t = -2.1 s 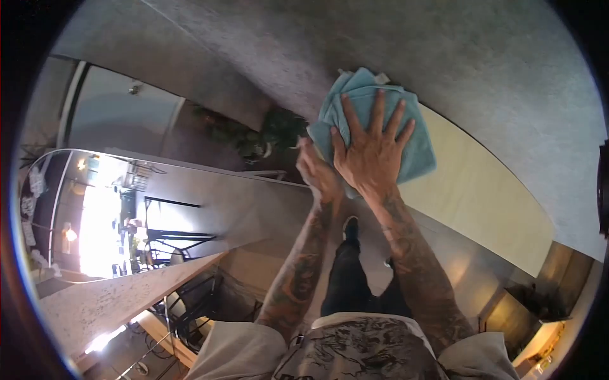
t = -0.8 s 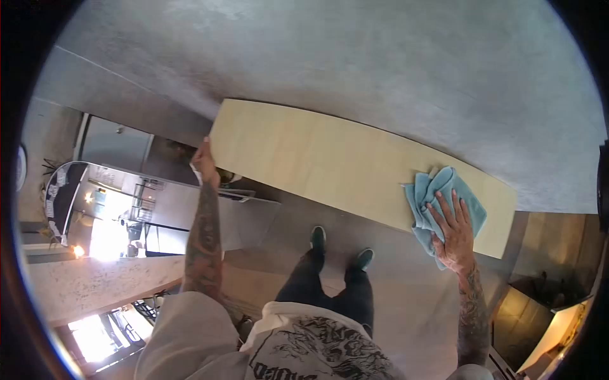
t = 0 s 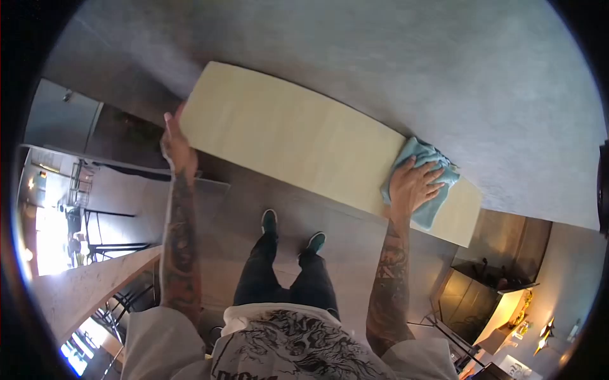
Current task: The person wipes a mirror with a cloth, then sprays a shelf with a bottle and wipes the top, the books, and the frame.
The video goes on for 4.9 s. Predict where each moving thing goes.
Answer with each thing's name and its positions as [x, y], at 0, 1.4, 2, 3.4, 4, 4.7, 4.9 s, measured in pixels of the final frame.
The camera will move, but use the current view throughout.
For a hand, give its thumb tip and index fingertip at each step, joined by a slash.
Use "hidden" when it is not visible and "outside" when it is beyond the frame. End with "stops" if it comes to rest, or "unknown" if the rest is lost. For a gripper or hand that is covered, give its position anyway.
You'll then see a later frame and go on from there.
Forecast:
light blue cleaning cloth: [421, 180] [392, 304] [406, 378] [401, 320] [491, 216] [397, 167] [400, 170]
left hand: [170, 116]/[186, 110] [378, 305]/[369, 289] outside/[399, 350] [373, 299]/[382, 280] [478, 191]/[479, 167] [324, 151]/[307, 133] [326, 158]/[316, 154]
right hand: [413, 158]/[437, 162] [443, 296]/[426, 282] [439, 364]/[434, 361] [441, 325]/[441, 314] [528, 172]/[517, 155] [448, 200]/[459, 205] [443, 208]/[454, 213]

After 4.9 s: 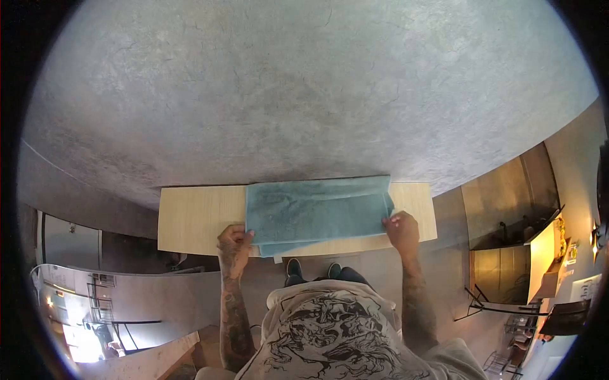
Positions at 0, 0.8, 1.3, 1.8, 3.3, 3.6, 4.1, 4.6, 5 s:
light blue cleaning cloth: [319, 213] [322, 217] [322, 217] [328, 209] [283, 219] [292, 221] [313, 216] [339, 263] [401, 271]
left hand: [253, 231]/[248, 231] [250, 244]/[245, 244] [254, 204]/[247, 198] [254, 254]/[255, 244] [269, 259]/[265, 263] [295, 250]/[284, 251] [310, 223]/[291, 205] [301, 242]/[292, 230] [225, 290]/[219, 277]
right hand: [384, 220]/[398, 219] [396, 220]/[399, 218] [385, 192]/[390, 186] [404, 231]/[401, 224] [281, 261]/[280, 228] [344, 240]/[340, 211] [314, 259]/[320, 218] [349, 283]/[344, 261] [400, 277]/[397, 269]

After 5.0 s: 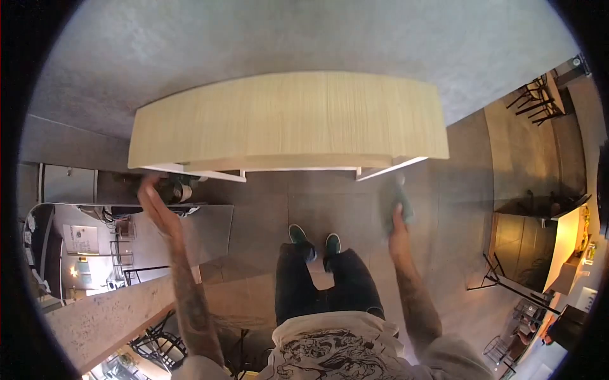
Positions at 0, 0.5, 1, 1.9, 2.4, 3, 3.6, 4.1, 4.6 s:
light blue cleaning cloth: [397, 201] [366, 136] [276, 141] [291, 146] [296, 144] [297, 165] [216, 167] [209, 217] [142, 183]
left hand: [150, 189]/[154, 178] [179, 143]/[172, 127] [173, 136]/[164, 124] [176, 144]/[169, 133] [206, 191]/[185, 191] [258, 171]/[236, 172] [201, 177]/[194, 173] [199, 229]/[202, 215] [146, 179]/[131, 181]
right hand: [392, 208]/[393, 199] [343, 138]/[363, 125] [257, 164]/[265, 139] [266, 171]/[277, 148] [287, 165]/[286, 145] [290, 181]/[285, 168] [193, 184]/[194, 180] [224, 225]/[210, 225] [233, 234]/[228, 210]

